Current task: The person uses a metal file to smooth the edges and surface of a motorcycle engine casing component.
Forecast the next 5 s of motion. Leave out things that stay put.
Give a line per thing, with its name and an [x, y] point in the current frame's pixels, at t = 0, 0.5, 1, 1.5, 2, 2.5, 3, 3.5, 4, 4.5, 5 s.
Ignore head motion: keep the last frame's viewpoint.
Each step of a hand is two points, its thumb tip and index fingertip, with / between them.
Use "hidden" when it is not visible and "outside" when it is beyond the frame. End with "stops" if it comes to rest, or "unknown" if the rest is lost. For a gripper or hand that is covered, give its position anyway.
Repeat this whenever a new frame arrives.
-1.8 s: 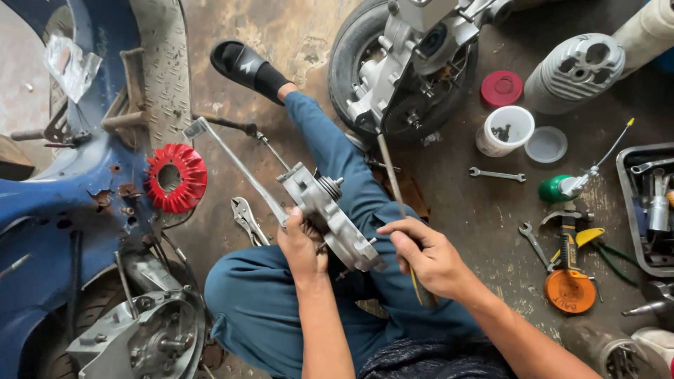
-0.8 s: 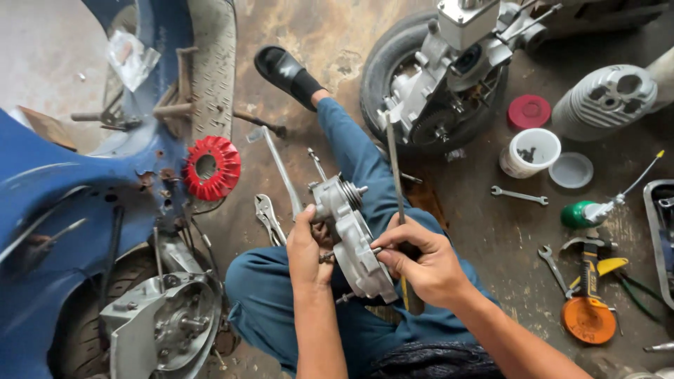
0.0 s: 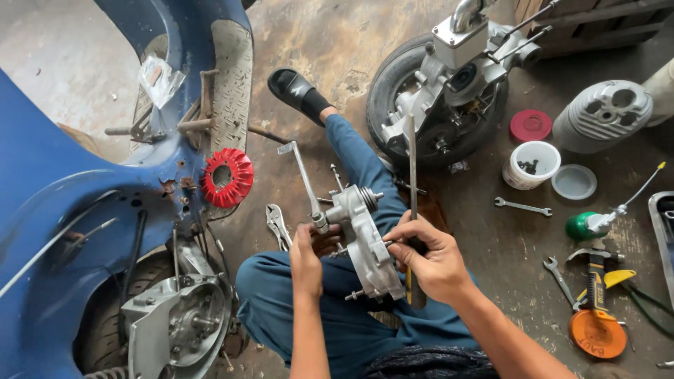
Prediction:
flat metal file with yellow-black handle: [414, 205] [414, 205] [409, 210] [407, 213] [407, 214] [404, 211] [402, 213] [398, 243] [402, 240] [403, 230] [399, 228]
left hand: [299, 228]/[325, 226] [361, 269]/[355, 252] [323, 223]/[345, 214] [321, 220]/[330, 213] [313, 227]/[316, 207] [331, 238]/[327, 211] [337, 221]/[349, 219] [340, 232]/[342, 217] [352, 236]/[351, 230] [348, 234]/[352, 221] [352, 237]/[353, 232]
right hand: [390, 251]/[387, 244] [391, 245]/[387, 240] [387, 241]/[381, 238] [386, 243]/[379, 239] [387, 243]/[382, 240] [383, 241]/[377, 237] [381, 242]/[375, 235] [408, 278]/[407, 237] [415, 274]/[404, 236] [414, 265]/[402, 226] [412, 264]/[399, 225]

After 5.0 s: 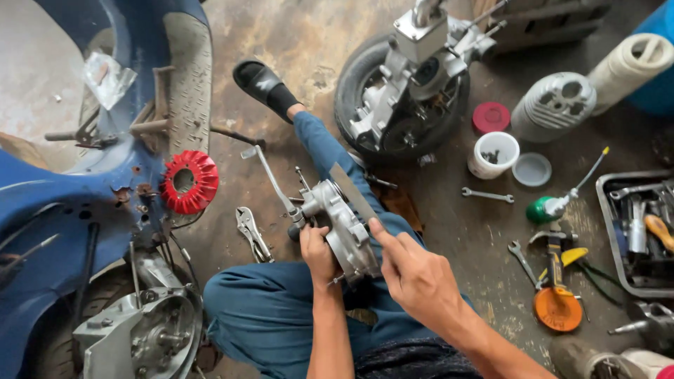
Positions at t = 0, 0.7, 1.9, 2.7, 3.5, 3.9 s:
flat metal file with yellow-black handle: [373, 221] [396, 242] [383, 220] [383, 218] [388, 233] [393, 234]
right hand: [387, 257]/[373, 218] [406, 275]/[395, 243] [395, 254]/[383, 217] [397, 254]/[385, 216] [399, 264]/[386, 230] [402, 264]/[391, 231]

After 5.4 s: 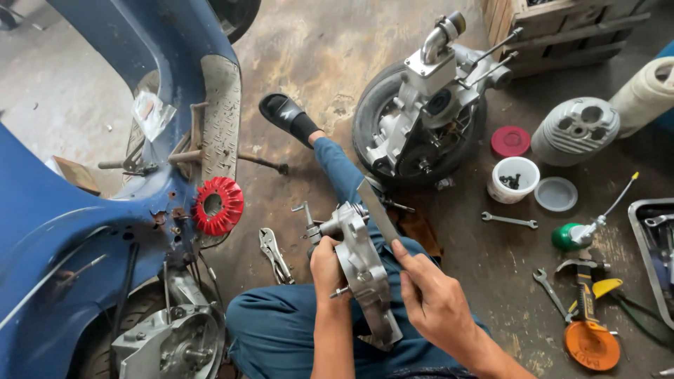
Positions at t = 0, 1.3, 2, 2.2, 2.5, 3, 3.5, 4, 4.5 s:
flat metal file with yellow-black handle: [395, 242] [393, 249] [402, 254] [403, 258] [395, 193] [408, 267] [404, 219] [407, 256] [416, 241]
left hand: [331, 243]/[343, 241] [331, 243]/[340, 239] [336, 245]/[343, 242] [335, 246]/[343, 246] [352, 255]/[351, 254] [337, 251]/[345, 250] [337, 251]/[346, 250] [339, 251]/[349, 251] [336, 251]/[342, 251]
right hand: [403, 277]/[393, 242] [406, 281]/[390, 248] [419, 292]/[401, 255] [419, 296]/[401, 256] [410, 220]/[389, 193] [424, 307]/[406, 266] [417, 262]/[403, 220] [423, 299]/[409, 256] [424, 281]/[418, 242]

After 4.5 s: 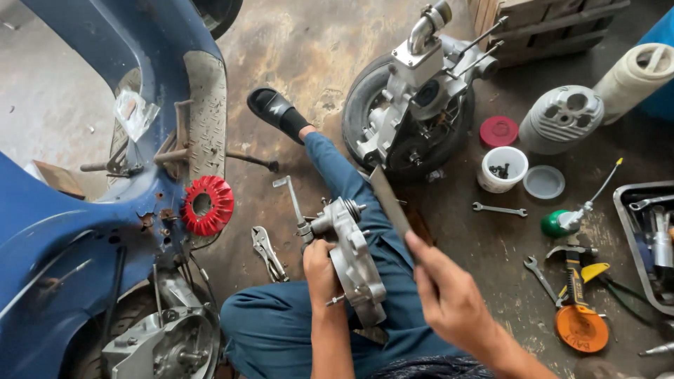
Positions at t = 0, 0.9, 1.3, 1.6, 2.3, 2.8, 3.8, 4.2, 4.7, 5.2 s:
flat metal file with yellow-black handle: [409, 235] [387, 243] [386, 247] [383, 240] [382, 249] [379, 245] [395, 235] [384, 252] [386, 243] [388, 237]
right hand: [418, 274]/[411, 236] [398, 277]/[382, 240] [399, 277]/[382, 249] [392, 268]/[381, 242] [389, 275]/[379, 249] [385, 269]/[374, 242] [399, 261]/[392, 230] [390, 277]/[381, 248] [391, 269]/[383, 240] [394, 263]/[386, 236]

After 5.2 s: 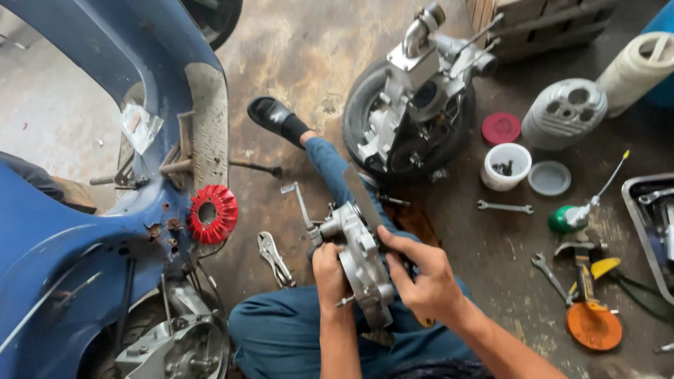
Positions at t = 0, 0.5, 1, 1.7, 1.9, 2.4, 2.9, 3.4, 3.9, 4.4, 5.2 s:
silver engine casing with kick-start lever: [365, 260] [365, 263] [361, 261] [361, 262] [361, 260] [364, 259] [364, 263] [365, 262] [361, 262] [354, 288] [353, 277]
flat metal file with yellow-black handle: [384, 237] [389, 243] [406, 216] [384, 245] [386, 247] [388, 243] [382, 235] [382, 232] [381, 228] [382, 225] [366, 231]
left hand: [333, 248]/[343, 248] [334, 249]/[343, 246] [342, 255]/[342, 252] [330, 248]/[339, 248] [331, 245]/[340, 246] [331, 245]/[341, 245] [333, 248]/[342, 246] [332, 246]/[340, 245] [330, 246]/[339, 247] [320, 261]/[331, 258] [323, 246]/[340, 238]
right hand: [391, 262]/[382, 236] [395, 267]/[386, 242] [409, 240]/[403, 212] [391, 266]/[383, 241] [394, 270]/[387, 246] [396, 265]/[389, 243] [390, 259]/[382, 234] [389, 255]/[381, 231] [388, 253]/[380, 232] [386, 247]/[380, 215] [362, 263]/[363, 219]

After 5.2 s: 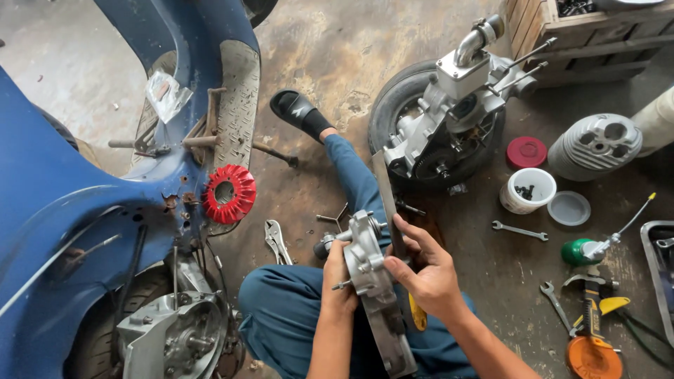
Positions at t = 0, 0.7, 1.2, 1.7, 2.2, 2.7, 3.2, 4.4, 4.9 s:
silver engine casing with kick-start lever: [373, 278] [372, 271] [372, 266] [375, 264] [376, 267] [377, 265] [381, 267] stops
flat metal file with yellow-black handle: [396, 234] [394, 233] [394, 233] [395, 234] [394, 231] [411, 221] [398, 228] [404, 232] [402, 231]
left hand: [343, 242]/[360, 237] [305, 258]/[332, 255] [351, 213]/[367, 204] [359, 216]/[368, 202] [360, 219]/[365, 210] [362, 219]/[365, 213] [365, 218]/[372, 207] [371, 225]/[378, 215] [371, 225]/[378, 215]
right hand: [388, 265]/[394, 221] [380, 267]/[394, 217] [387, 260]/[394, 215] [400, 251]/[391, 226] [399, 248]/[391, 223] [412, 241]/[407, 213] [398, 248]/[396, 215] [406, 251]/[402, 221] [405, 251]/[400, 220]

